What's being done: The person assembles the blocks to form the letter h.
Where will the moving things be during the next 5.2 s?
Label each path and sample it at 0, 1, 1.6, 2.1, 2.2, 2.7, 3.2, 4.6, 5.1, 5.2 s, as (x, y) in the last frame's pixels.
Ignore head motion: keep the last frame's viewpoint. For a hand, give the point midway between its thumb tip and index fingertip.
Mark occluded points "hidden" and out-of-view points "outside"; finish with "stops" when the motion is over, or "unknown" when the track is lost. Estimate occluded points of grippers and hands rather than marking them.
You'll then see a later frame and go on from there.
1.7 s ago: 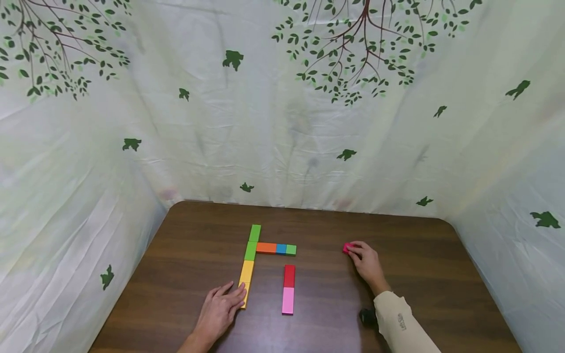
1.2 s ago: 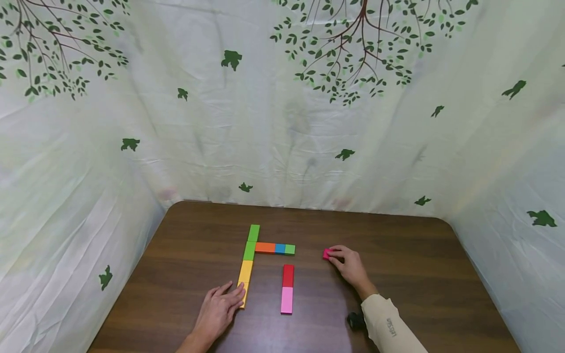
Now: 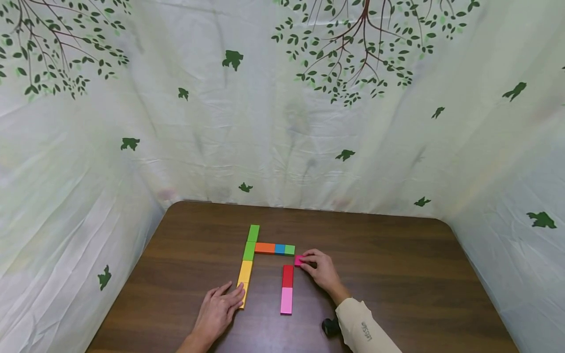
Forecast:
right hand: (291, 263) (287, 262) (285, 260) (283, 261) (283, 261) (282, 260) (282, 260) (282, 261) (282, 272) (281, 277)

